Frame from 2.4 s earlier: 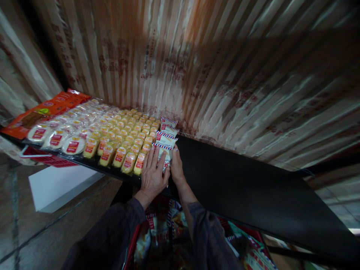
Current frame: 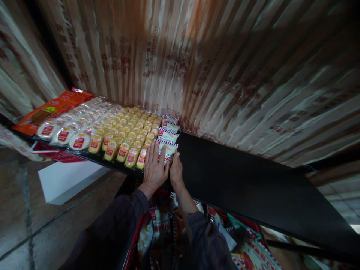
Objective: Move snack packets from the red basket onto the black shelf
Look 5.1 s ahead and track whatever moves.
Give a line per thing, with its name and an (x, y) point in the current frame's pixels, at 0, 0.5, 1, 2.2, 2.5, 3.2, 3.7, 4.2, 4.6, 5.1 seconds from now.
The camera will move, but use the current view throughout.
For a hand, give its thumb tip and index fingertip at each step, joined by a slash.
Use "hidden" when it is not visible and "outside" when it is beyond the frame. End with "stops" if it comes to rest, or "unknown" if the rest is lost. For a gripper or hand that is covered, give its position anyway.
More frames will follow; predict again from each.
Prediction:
white and orange snack packet with striped edges: hidden hidden hidden (184, 237) (183, 234) (184, 244) (188, 269) (184, 239) (184, 240) (187, 254)
left hand: (167, 161)/(166, 146) (166, 162)/(164, 148) (163, 165)/(164, 152) outside/(175, 260) outside/(172, 256) outside/(167, 244) outside/(181, 269) (186, 268)/(181, 241) unknown

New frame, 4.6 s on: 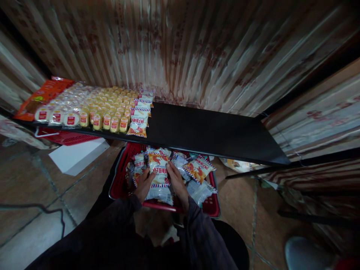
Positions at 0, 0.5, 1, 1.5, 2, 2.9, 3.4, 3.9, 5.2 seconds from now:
white and orange snack packet with striped edges: (159, 168) (159, 172) (158, 167) (160, 166) (160, 165) (162, 163) (157, 165) (160, 176) (162, 180)
right hand: (168, 165)/(165, 161) (169, 166)/(168, 168) (172, 167)/(175, 166) (175, 168)/(174, 170) (174, 171)/(174, 174) (173, 171)/(173, 172) (165, 176)/(164, 173) (175, 169)/(169, 169) (168, 171)/(164, 175)

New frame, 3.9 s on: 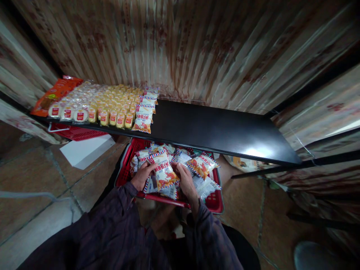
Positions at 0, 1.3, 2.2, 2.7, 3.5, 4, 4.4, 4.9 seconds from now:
left hand: (159, 164)/(158, 162) (161, 161)/(163, 163) (167, 169)/(163, 162) (166, 171)/(162, 164) (162, 172)/(159, 160) (161, 172)/(162, 160) (164, 167)/(167, 162) (162, 164)/(166, 161)
right hand: (178, 164)/(173, 164) (172, 165)/(167, 170) (176, 164)/(172, 165) (176, 164)/(171, 166) (175, 164)/(171, 164) (175, 166)/(172, 162) (173, 167)/(173, 160) (170, 169)/(170, 160)

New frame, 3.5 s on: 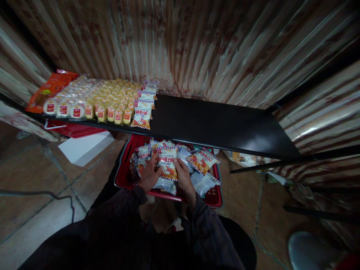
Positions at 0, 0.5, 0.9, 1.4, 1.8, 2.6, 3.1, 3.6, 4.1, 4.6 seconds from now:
white and orange snack packet with striped edges: (167, 163) (167, 161) (166, 163) (162, 165) (160, 164) (158, 162) (158, 161) (164, 159) (169, 158) (168, 157)
left hand: (162, 168)/(159, 156) (161, 168)/(162, 157) (164, 164)/(167, 159) (162, 160)/(166, 157) (157, 159)/(158, 155) (153, 160)/(157, 157) (154, 158)/(155, 155) (160, 161)/(160, 155) (170, 162)/(167, 155) (167, 164)/(162, 156)
right hand: (175, 160)/(171, 161) (175, 162)/(172, 158) (173, 163)/(173, 156) (170, 165)/(170, 157) (169, 167)/(169, 158) (167, 168)/(167, 161) (168, 167)/(167, 160) (172, 165)/(169, 158) (173, 168)/(169, 160) (171, 166)/(171, 158)

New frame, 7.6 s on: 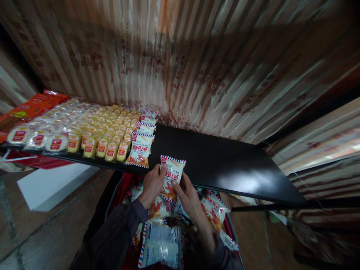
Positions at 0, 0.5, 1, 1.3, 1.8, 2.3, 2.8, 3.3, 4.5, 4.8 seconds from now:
white and orange snack packet with striped edges: (172, 174) (175, 154) (173, 142) (172, 136) (171, 127) (168, 124) (166, 123) (164, 123) (164, 126) (164, 126)
left hand: (164, 165)/(165, 173) (166, 157)/(164, 150) (168, 157)/(170, 147) (168, 150)/(169, 140) (169, 140)/(167, 133) (169, 135)/(168, 131) (170, 135)/(167, 130) (170, 136)/(166, 131) (168, 143)/(167, 138) (170, 161)/(172, 157)
right hand: (174, 180)/(176, 170) (176, 161)/(181, 154) (175, 146)/(178, 143) (173, 142)/(177, 138) (172, 134)/(177, 131) (171, 130)/(173, 128) (171, 128)/(172, 125) (170, 128)/(170, 126) (170, 143)/(171, 137) (172, 161)/(169, 155)

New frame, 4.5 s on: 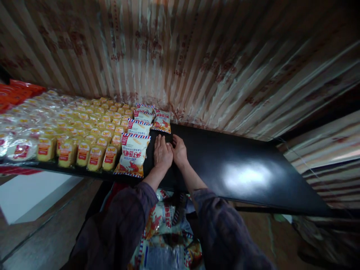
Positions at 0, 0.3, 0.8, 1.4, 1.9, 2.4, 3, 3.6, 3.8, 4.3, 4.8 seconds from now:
white and orange snack packet with striped edges: (223, 219) (223, 219) (223, 219) (204, 226) (182, 225) (172, 237) (169, 240) (174, 247) (176, 245) (177, 241) (177, 240)
left hand: (166, 143)/(165, 136) (170, 166)/(172, 161) (178, 227)/(181, 210) (187, 234)/(185, 214) (179, 242)/(166, 212) (167, 229)/(166, 219) (157, 228)/(159, 219) (159, 242)/(162, 225) (161, 241)/(165, 227) (162, 240)/(166, 224) (163, 239)/(165, 220)
right hand: (169, 143)/(171, 135) (172, 165)/(168, 158) (198, 219)/(195, 204) (204, 235)/(202, 224) (190, 244)/(189, 217) (187, 253)/(180, 228) (190, 246)/(170, 237) (192, 251)/(176, 243) (192, 250)/(176, 240) (190, 258)/(178, 237) (188, 252)/(177, 240)

